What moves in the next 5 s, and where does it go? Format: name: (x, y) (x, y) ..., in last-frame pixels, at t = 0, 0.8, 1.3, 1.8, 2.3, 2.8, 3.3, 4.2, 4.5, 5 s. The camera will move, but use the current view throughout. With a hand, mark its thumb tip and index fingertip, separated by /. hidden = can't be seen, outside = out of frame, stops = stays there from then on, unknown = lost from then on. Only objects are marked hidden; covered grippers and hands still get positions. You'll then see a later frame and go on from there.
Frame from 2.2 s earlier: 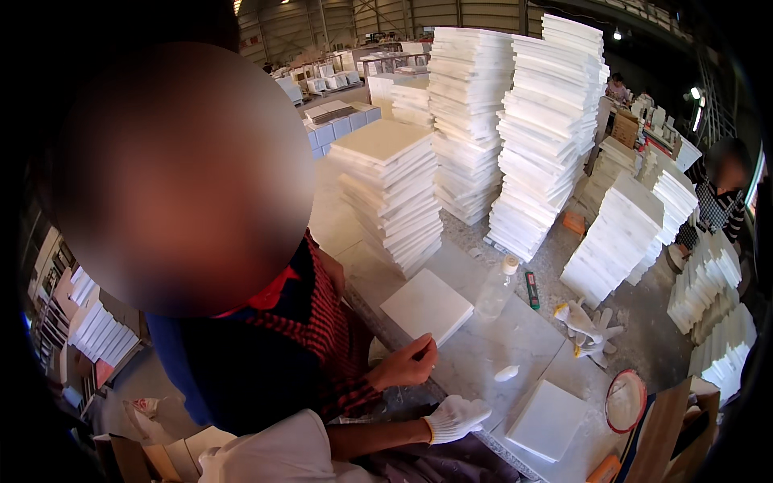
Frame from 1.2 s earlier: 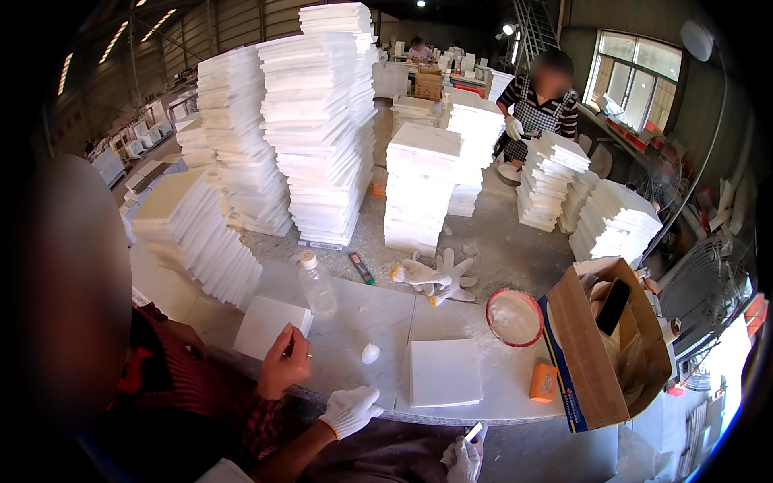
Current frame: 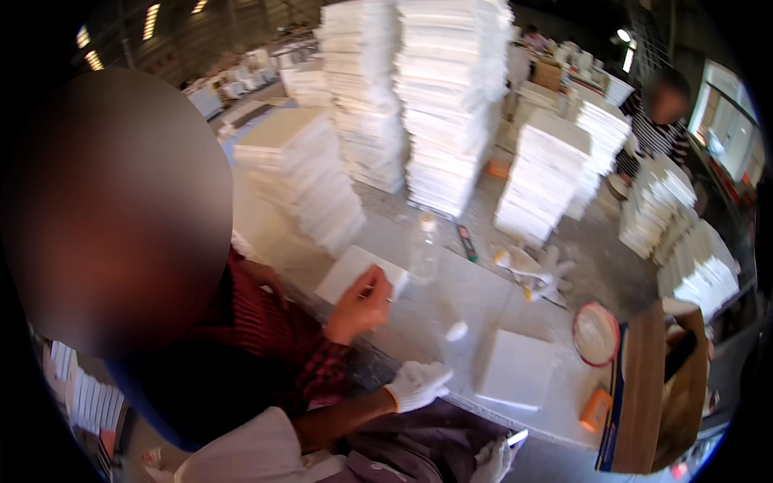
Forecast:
thin metal scraper blade: (517, 437) (502, 447) (503, 442) (503, 409) (576, 373) (589, 340) (583, 343) (583, 346) (583, 346) (546, 375)
left hand: (447, 390)/(440, 380) (470, 413)/(478, 402) (457, 404)/(469, 390) (453, 402)/(461, 389) stops
right hand: (501, 434)/(512, 427) (487, 458)/(483, 459) (489, 454)/(488, 449) (498, 427)/(508, 413) (577, 389)/(581, 377) (594, 354)/(595, 347) (589, 350)/(587, 344) (588, 358)/(588, 350) (589, 359)/(589, 351) (551, 391)/(553, 382)

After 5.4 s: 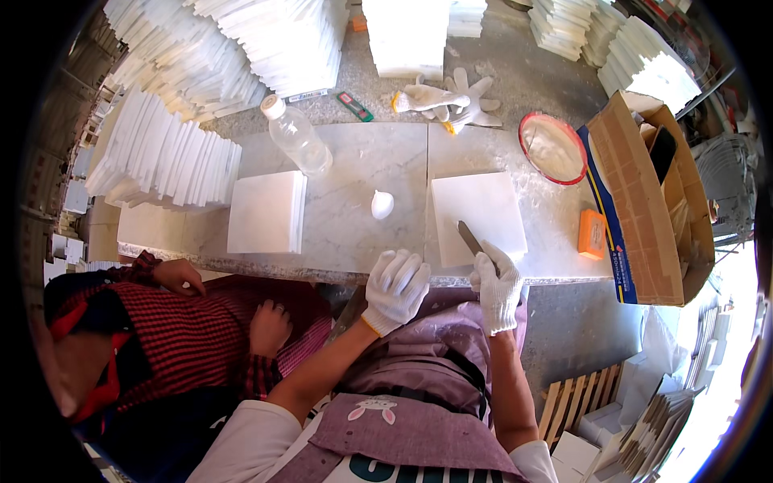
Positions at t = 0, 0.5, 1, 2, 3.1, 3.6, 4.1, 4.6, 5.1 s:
thin metal scraper blade: (470, 238) (463, 237) (483, 239) (487, 284) (467, 283) (469, 282) (461, 283) (465, 282) (480, 288)
small white glue squeeze bottle: (382, 204) (382, 204) (382, 204) (382, 204) (382, 204) (382, 204) (382, 204) (392, 216) (376, 216)
left hand: (427, 282)/(427, 268) (427, 282)/(427, 266) (424, 282)/(427, 267) (388, 229)/(370, 207) (394, 202)/(384, 204) (397, 213)/(390, 209) (406, 223)/(398, 212) (404, 221)/(395, 210) (398, 220)/(382, 205)
right hand: (482, 256)/(481, 244) (473, 257)/(475, 243) (490, 268)/(493, 251) (474, 307)/(465, 299) (455, 301)/(451, 288) (461, 299)/(451, 292) (456, 306)/(451, 298) (463, 304)/(462, 283) (479, 301)/(479, 275)

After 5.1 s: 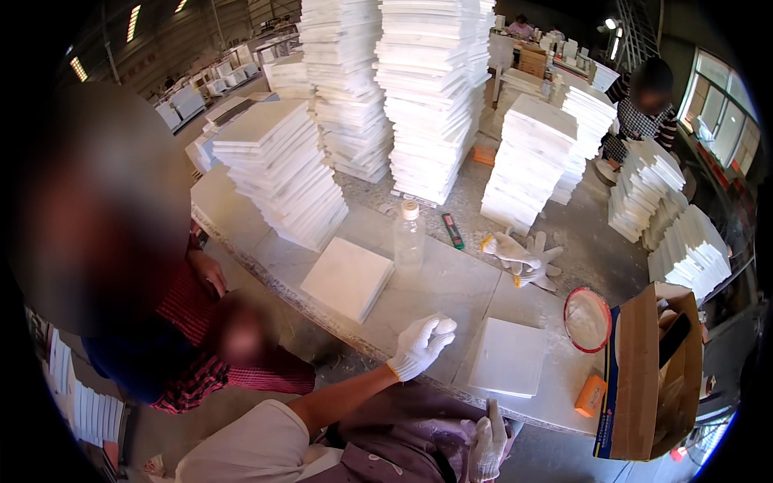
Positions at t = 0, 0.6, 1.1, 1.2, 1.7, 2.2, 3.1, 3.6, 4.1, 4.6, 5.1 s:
thin metal scraper blade: (489, 409) (495, 403) (484, 408) (486, 405) (497, 386) (490, 363) (484, 362) (484, 361) (489, 356) (484, 370) (483, 361)
small white glue squeeze bottle: (444, 327) (439, 345) (432, 357) (436, 358) (465, 371) hidden hidden hidden hidden hidden hidden
left hand: (449, 335)/(444, 318) (448, 356)/(445, 341) (452, 363)/(450, 350) (451, 363)/(451, 350) (453, 379)/(457, 364) (461, 396)/(471, 377) (461, 395)/(470, 377) (462, 394)/(470, 376) (465, 406)/(477, 387) stops
right hand: (485, 418)/(492, 400) (488, 416)/(503, 397) (482, 418)/(492, 397) (478, 421)/(486, 398) (498, 403)/(506, 383) (494, 380)/(496, 360) (490, 382)/(490, 364) (489, 382)/(490, 365) (494, 375)/(494, 354) (491, 389)/(490, 374) (493, 380)/(490, 367)

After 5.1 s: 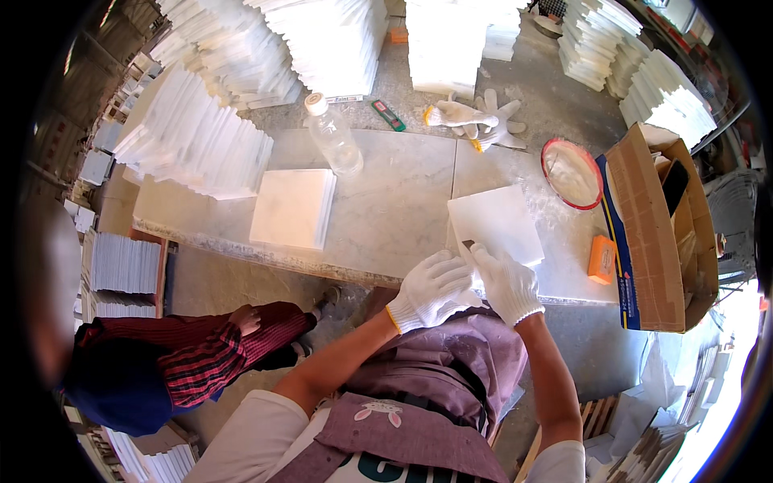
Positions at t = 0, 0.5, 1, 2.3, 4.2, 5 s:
thin metal scraper blade: (469, 246) (509, 247) (499, 239) (512, 283) (461, 314) (461, 313)
small white glue squeeze bottle: hidden hidden hidden (418, 233) (445, 232) (446, 236)
left hand: (467, 301)/(472, 278) (470, 300)/(472, 281) (468, 296)/(476, 277) (412, 246)/(409, 230) (423, 237)/(438, 219) (419, 238)/(438, 223)
right hand: (486, 265)/(479, 251) (512, 267)/(512, 246) (502, 261)/(506, 239) (513, 295)/(511, 286) (465, 327)/(460, 324) (465, 327)/(460, 324)

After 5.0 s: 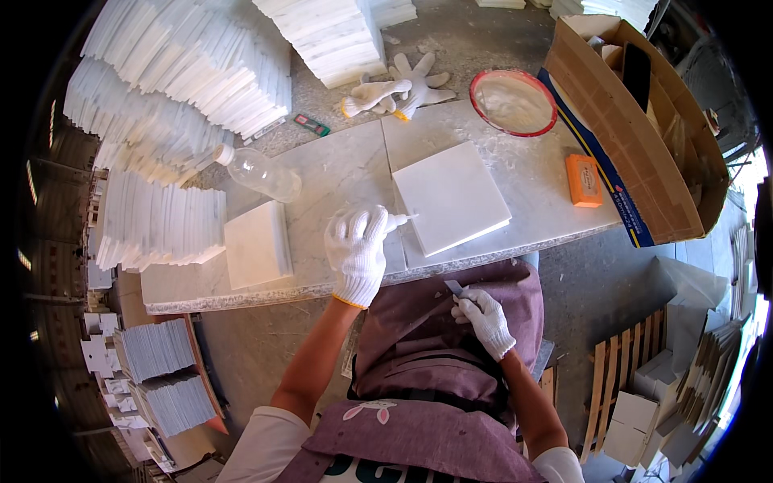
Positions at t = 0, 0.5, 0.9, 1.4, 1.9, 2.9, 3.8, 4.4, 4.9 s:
thin metal scraper blade: (454, 287) (455, 287) (460, 288) (461, 286) (461, 285) (461, 281) (466, 281) (502, 297) (498, 291)
small white glue squeeze bottle: (393, 222) (393, 223) (351, 197) (332, 183) (333, 177) stops
left hand: (376, 231)/(384, 210) (378, 231)/(381, 210) (364, 209)/(347, 194) (340, 190)/(332, 183) (343, 189)/(332, 181) (401, 245)/(375, 218) (422, 234)/(397, 202) (424, 250)/(399, 212) (417, 208)/(401, 174)
right hand: (463, 300)/(458, 299) (463, 299)/(458, 298) (465, 300)/(459, 296) (465, 299)/(459, 297) (466, 297)/(460, 295) (466, 294)/(461, 295) (468, 291)/(463, 293) (499, 311)/(492, 308) (501, 304)/(494, 301)

